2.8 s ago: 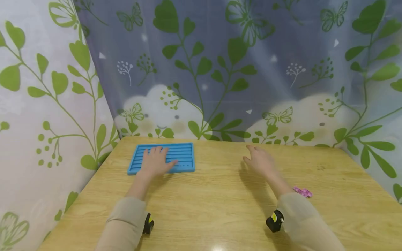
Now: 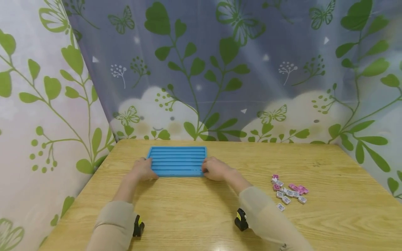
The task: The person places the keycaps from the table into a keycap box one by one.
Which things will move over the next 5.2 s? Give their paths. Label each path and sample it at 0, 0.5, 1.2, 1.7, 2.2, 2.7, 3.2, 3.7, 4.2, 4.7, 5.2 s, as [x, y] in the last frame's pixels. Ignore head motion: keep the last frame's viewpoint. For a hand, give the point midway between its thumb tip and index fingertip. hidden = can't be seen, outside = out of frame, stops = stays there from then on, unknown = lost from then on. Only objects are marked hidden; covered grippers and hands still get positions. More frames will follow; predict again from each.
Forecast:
blue grooved keycap tray: [178, 161] [184, 162] [197, 163] [202, 165] [209, 166] [218, 168] [221, 169] stops
left hand: [157, 165] [162, 170] [174, 171] [178, 171] [184, 174] [193, 175] [197, 175] [209, 175] stops
right hand: [204, 171] [212, 172] [224, 175] [229, 177] [238, 179] [247, 181] [249, 182] [247, 181] [253, 172] [261, 170] [272, 171]

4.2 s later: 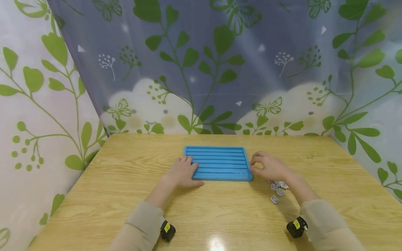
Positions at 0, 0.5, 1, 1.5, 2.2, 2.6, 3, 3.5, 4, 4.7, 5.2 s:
pink keycap: [270, 170] [270, 170] [270, 170] [270, 170] [270, 169] [268, 160] [256, 152] [245, 148] [234, 146] [223, 144] [212, 145]
right hand: [248, 166] [256, 163] [267, 164] [265, 165] [263, 166] [262, 160] [251, 152] [239, 147] [230, 145] [217, 144] [209, 144]

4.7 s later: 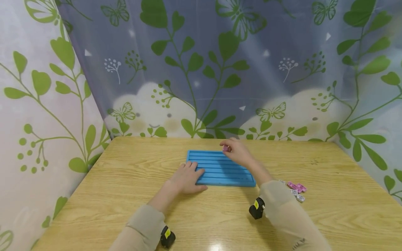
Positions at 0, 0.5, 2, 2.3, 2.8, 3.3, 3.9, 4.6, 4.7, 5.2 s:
pink keycap: [226, 149] [215, 149] [194, 153] stops
right hand: [221, 148] [213, 148] [193, 151] [193, 151] [191, 151] [191, 150] [206, 144] [239, 154] [245, 156] [257, 174]

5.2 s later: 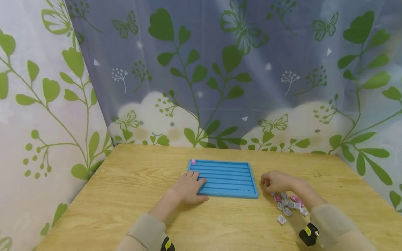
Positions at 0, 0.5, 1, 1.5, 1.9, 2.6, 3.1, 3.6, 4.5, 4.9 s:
white keycap: [271, 187] [269, 184] [268, 181] [260, 173] [255, 172] [253, 172] [246, 168] [243, 167] [210, 163] [206, 161]
right hand: [260, 185] [265, 188] [263, 179] [254, 172] [250, 171] [248, 172] [241, 168] [237, 167] [208, 161] [204, 160]

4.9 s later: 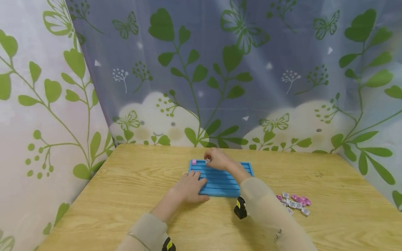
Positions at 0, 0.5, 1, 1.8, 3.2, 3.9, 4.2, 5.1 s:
white keycap: [207, 161] [203, 162] [200, 162] stops
right hand: [205, 160] [201, 160] [199, 160] [198, 160] [197, 160] [197, 160] [201, 159] [245, 162]

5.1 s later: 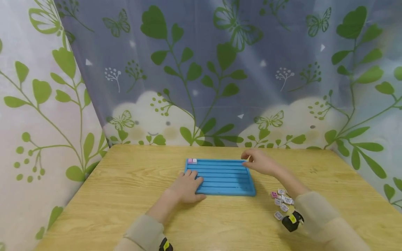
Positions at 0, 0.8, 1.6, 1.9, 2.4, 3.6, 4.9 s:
white keycap: [281, 192] [281, 192] [279, 190] [276, 185] [267, 177] [244, 170] [221, 163]
right hand: [241, 161] [273, 189] [273, 186] [271, 183] [262, 175] [241, 169] [219, 162]

